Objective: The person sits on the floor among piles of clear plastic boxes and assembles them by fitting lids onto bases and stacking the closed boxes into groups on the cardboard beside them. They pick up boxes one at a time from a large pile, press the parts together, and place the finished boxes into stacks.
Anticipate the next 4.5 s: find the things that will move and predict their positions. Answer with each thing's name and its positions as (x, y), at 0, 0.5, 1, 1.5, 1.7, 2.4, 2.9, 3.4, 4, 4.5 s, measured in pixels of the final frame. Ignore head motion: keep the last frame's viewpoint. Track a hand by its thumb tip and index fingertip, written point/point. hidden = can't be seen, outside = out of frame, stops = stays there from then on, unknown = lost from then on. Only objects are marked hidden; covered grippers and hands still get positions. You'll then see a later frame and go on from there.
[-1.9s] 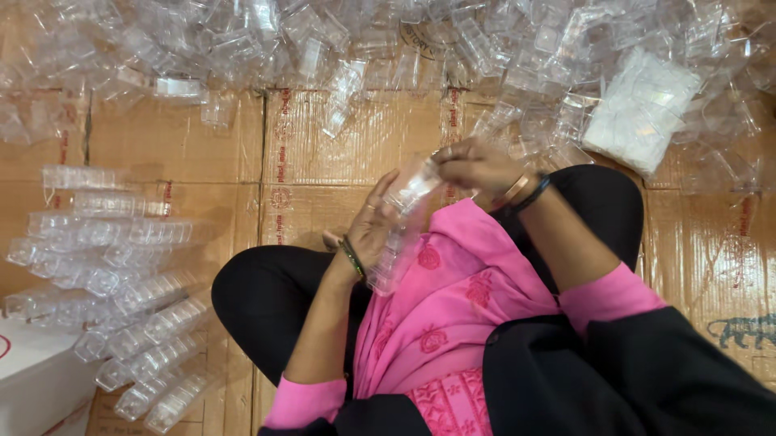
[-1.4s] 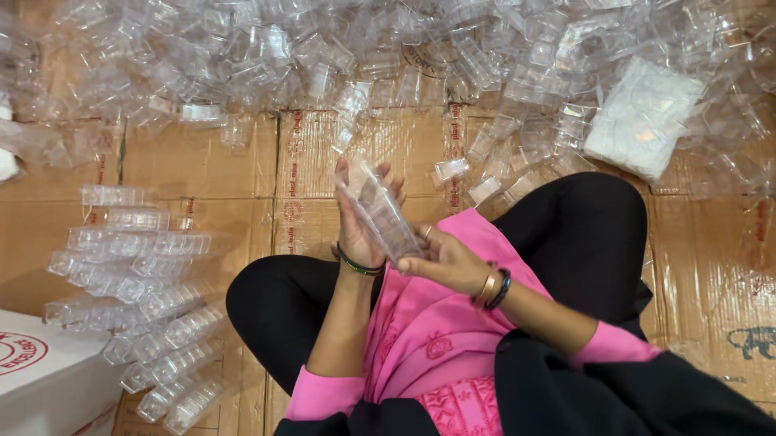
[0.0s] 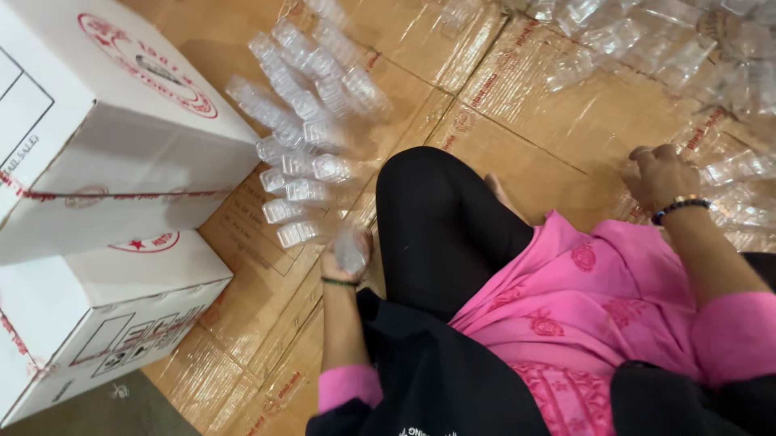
stack of clear plastic boxes: (352, 251) (290, 247) hidden hidden hidden hidden hidden hidden hidden hidden
stack of clear plastic boxes: hidden hidden hidden (535, 148) (513, 137) (532, 169) (564, 176) (555, 235) (600, 195) (497, 139)
left hand: (335, 231)/(353, 221) (330, 216)/(339, 208) (541, 99)/(517, 80) (566, 146)/(559, 110) (534, 133)/(515, 104) (553, 163)/(541, 128) (559, 134)/(592, 150) (562, 184)/(600, 212) (555, 140)/(565, 105) (528, 82)/(541, 73)
right hand: (626, 176)/(631, 159) (625, 202)/(655, 186) (560, 86)/(589, 56) (562, 130)/(561, 137) (550, 88)/(564, 77) (676, 96)/(679, 88) (644, 113)/(596, 109) (622, 193)/(604, 182) (576, 248)/(632, 216) (555, 261)/(593, 225)

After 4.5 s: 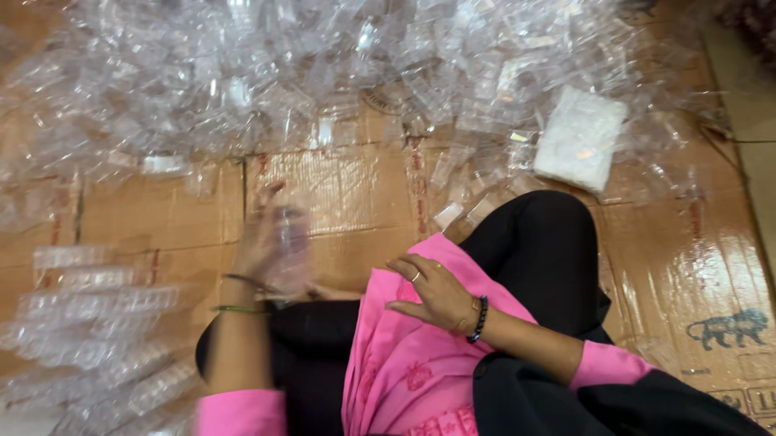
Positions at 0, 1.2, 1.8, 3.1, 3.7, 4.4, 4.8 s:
stack of clear plastic boxes: hidden (352, 251) (373, 243) (367, 223) (399, 237) (463, 217) (403, 185)
left hand: (274, 204)/(285, 188) (345, 235)/(351, 236) (367, 233)/(354, 213) (358, 214)/(345, 198) (363, 220)/(382, 208) (409, 253)/(392, 222) (409, 244)/(356, 184)
right hand: (394, 305)/(393, 263) (432, 135)/(424, 125) (379, 209)/(377, 207) (370, 177)/(370, 175) (393, 241)/(406, 194) (464, 230)/(489, 193) (406, 197)/(428, 145)

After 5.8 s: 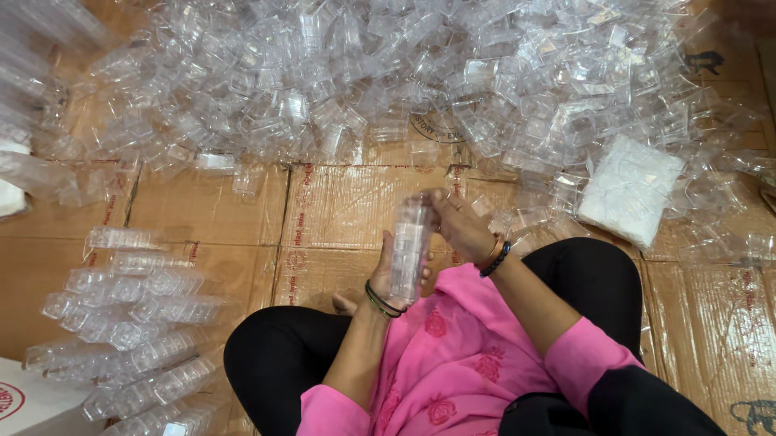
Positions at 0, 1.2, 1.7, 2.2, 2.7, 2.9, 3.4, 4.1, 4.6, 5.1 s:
stack of clear plastic boxes: hidden hidden hidden hidden (487, 227) (437, 235) (420, 267) (410, 265) (411, 281) (408, 270)
small clear plastic box: hidden hidden (376, 240) (368, 230) (362, 230) (365, 291) stops
left hand: (382, 232)/(425, 239) (254, 293)/(248, 289) (353, 270)/(334, 246) (394, 238)/(386, 221) (363, 218)/(360, 224) (380, 226)/(395, 224) (431, 285)/(403, 245) (429, 278)/(407, 243) (416, 269)/(401, 237) (408, 255)/(399, 228)
right hand: (441, 193)/(417, 198) (466, 164)/(497, 121) (443, 223)/(441, 192) (420, 212)/(410, 197) (471, 240)/(486, 234) (463, 234)/(465, 238) (431, 276)/(440, 262) (478, 197)/(489, 175) (441, 242)/(443, 236) (422, 227)/(422, 227)

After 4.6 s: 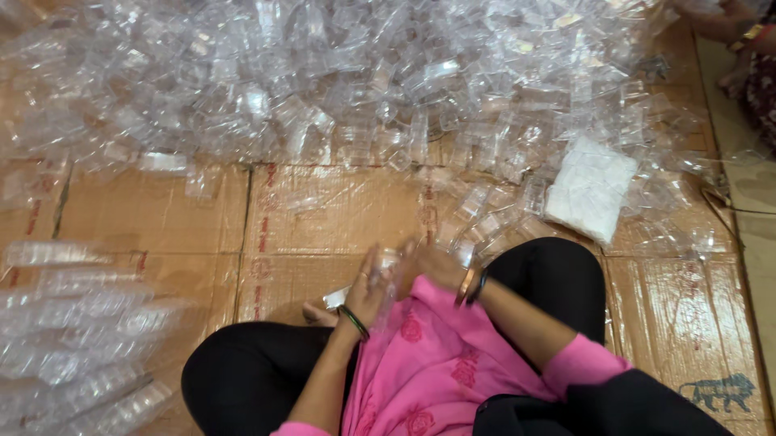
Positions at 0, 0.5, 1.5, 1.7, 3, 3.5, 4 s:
stack of clear plastic boxes: (384, 286) (381, 276) (253, 256) (243, 262) (149, 318) stops
stack of clear plastic boxes: hidden hidden hidden hidden (431, 262) (316, 218) (352, 235)
left hand: (388, 270)/(371, 237) (379, 257)/(369, 228) (265, 218)/(251, 204) (225, 275)/(202, 270) (402, 279)/(394, 248) (280, 212)/(321, 192) (324, 217)/(365, 205)
right hand: (412, 241)/(413, 235) (393, 227)/(393, 227) (383, 303)/(381, 268) (411, 236)/(414, 221) (449, 263)/(441, 252) (404, 251)/(403, 245) (673, 356)/(692, 347)

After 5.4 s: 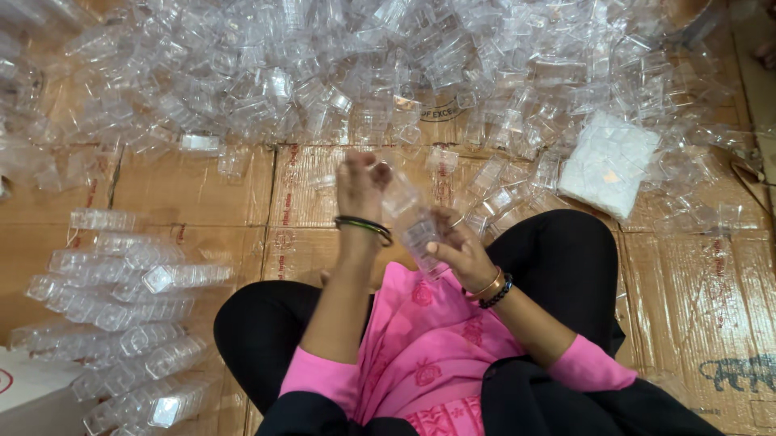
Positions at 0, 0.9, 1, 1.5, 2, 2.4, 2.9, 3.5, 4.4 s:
stack of clear plastic boxes: (412, 222) (390, 198) (397, 201) (441, 212) (434, 234) (448, 233) (379, 196) (390, 229) (398, 251)
left hand: (345, 152)/(366, 158) (387, 201)/(353, 156) (392, 203)/(363, 158) (432, 212)/(413, 169) (427, 243)/(394, 174) (445, 250)/(417, 172) (372, 186)/(355, 166) (373, 197)/(384, 192) (393, 234)/(383, 213)
right hand: (431, 249)/(428, 212) (597, 239)/(575, 244) (664, 286)/(696, 281) (538, 242)/(546, 207) (462, 163)/(459, 164) (446, 190)/(451, 199) (529, 278)/(529, 250) (492, 220)/(517, 218) (448, 198)/(467, 193)

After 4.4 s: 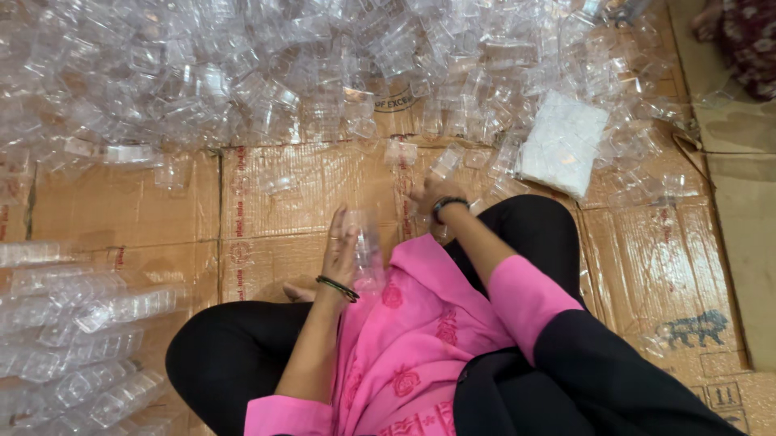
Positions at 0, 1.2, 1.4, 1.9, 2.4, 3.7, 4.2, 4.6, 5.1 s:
stack of clear plastic boxes: (365, 248) (365, 229) (360, 230) (254, 260) (110, 301) stops
stack of clear plastic boxes: hidden hidden hidden hidden hidden (331, 243) (294, 233) (343, 227) (340, 174)
left hand: (357, 232)/(346, 210) (306, 214)/(305, 184) (303, 214)/(317, 183) (237, 230)/(216, 221) (270, 255)/(248, 240) (329, 216)/(314, 203) (240, 221)/(265, 199) (328, 213)/(314, 186) (287, 175)/(282, 137)
right hand: (411, 188)/(430, 181) (377, 274)/(387, 229) (375, 272)/(396, 227) (423, 215)/(431, 198) (435, 174)/(435, 174) (349, 136)/(352, 130) (297, 193)/(278, 174) (327, 193)/(323, 182) (376, 235)/(360, 218)

